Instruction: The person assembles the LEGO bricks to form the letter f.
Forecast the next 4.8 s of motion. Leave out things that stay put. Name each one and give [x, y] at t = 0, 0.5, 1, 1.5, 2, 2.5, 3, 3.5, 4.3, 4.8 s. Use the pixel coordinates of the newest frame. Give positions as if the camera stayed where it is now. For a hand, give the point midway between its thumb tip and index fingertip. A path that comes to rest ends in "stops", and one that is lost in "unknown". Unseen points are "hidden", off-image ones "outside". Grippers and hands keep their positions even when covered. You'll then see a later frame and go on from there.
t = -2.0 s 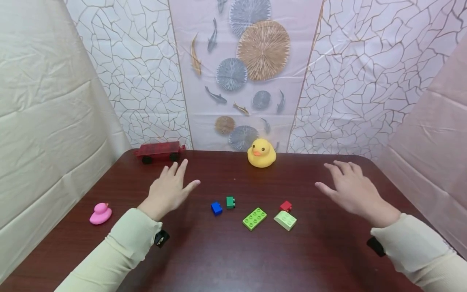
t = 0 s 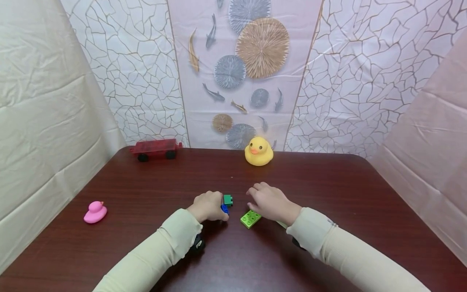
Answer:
small blue brick: [225, 209] [226, 210] [227, 212] [229, 212] [230, 218] stops
lime green flat plate: [251, 217] [251, 217] [251, 217] [251, 217] [251, 217] [251, 217] [251, 217] [249, 216] [250, 207] [241, 204]
left hand: [228, 212] [230, 213] [230, 213] [233, 213] [233, 213] [233, 209] [233, 209] [237, 206] stops
right hand: [253, 200] [234, 201] [240, 199] [239, 205] [233, 209] [233, 210] [233, 206] [254, 213] [256, 209] [248, 207]

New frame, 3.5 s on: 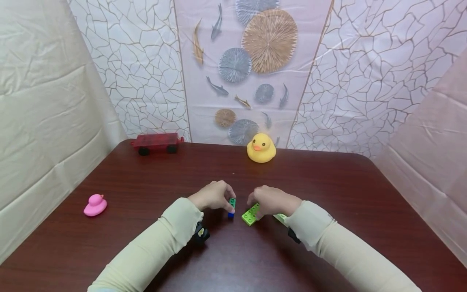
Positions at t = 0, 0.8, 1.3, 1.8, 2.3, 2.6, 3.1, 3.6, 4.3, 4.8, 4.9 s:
lime green flat plate: [252, 214] [253, 206] [244, 202] [239, 202] [237, 201] [236, 201] [236, 201] [235, 201] [240, 202] stops
right hand: [256, 212] [259, 207] [251, 205] [245, 204] [242, 205] [244, 208] [243, 207] [244, 208] [252, 195] [281, 192] [284, 194]

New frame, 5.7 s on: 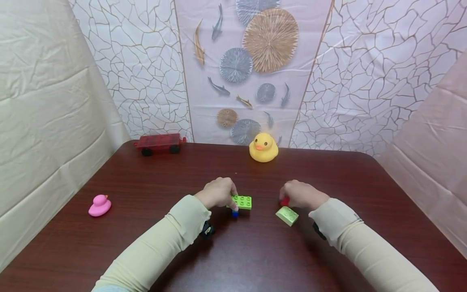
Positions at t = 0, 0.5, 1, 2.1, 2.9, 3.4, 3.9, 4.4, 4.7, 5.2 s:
small red brick: [285, 201] [281, 198] [285, 195] [262, 194] [243, 196] [238, 195] stops
right hand: [289, 201] [289, 200] [290, 191] [267, 198] [249, 199] [243, 201] stops

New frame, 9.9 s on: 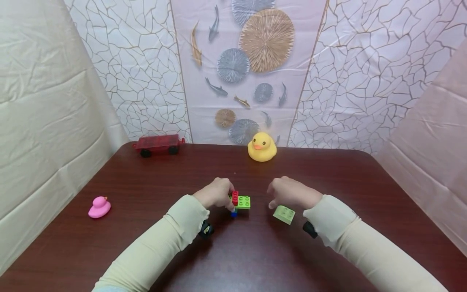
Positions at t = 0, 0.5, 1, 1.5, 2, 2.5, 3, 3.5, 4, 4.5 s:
pale green curved brick: [284, 214] [284, 215] [287, 215] [284, 214] [269, 198] [256, 193] [246, 191] [242, 193] stops
right hand: [272, 200] [289, 209] [288, 213] [290, 214] [273, 200] [259, 196] [249, 193] [243, 194] stops

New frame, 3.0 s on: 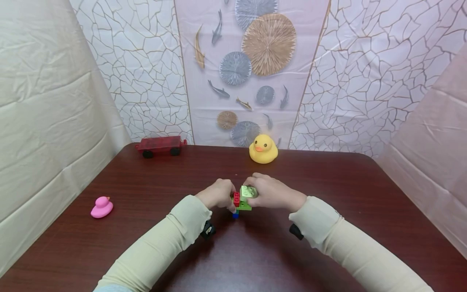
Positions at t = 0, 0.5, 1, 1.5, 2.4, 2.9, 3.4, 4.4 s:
small blue brick: [236, 216] [235, 216] [236, 216] [235, 216] [236, 215] [236, 216] [244, 219] [250, 210]
small dark green brick: hidden hidden hidden [235, 212] [236, 212] [236, 212] [245, 211] [250, 204]
lime green flat plate: [244, 206] [243, 208] [244, 208] [240, 206] [239, 207] [240, 206] [249, 204] [253, 199]
small red brick: [236, 199] [236, 203] [236, 204] [237, 204] [239, 204] [237, 204] [246, 200] [250, 194]
left hand: [239, 206] [240, 206] [239, 206] [241, 201] [241, 200] [239, 202] [246, 202] [248, 201]
right hand: [250, 194] [245, 195] [244, 196] [242, 197] [247, 198] [253, 205] [264, 205] [266, 202]

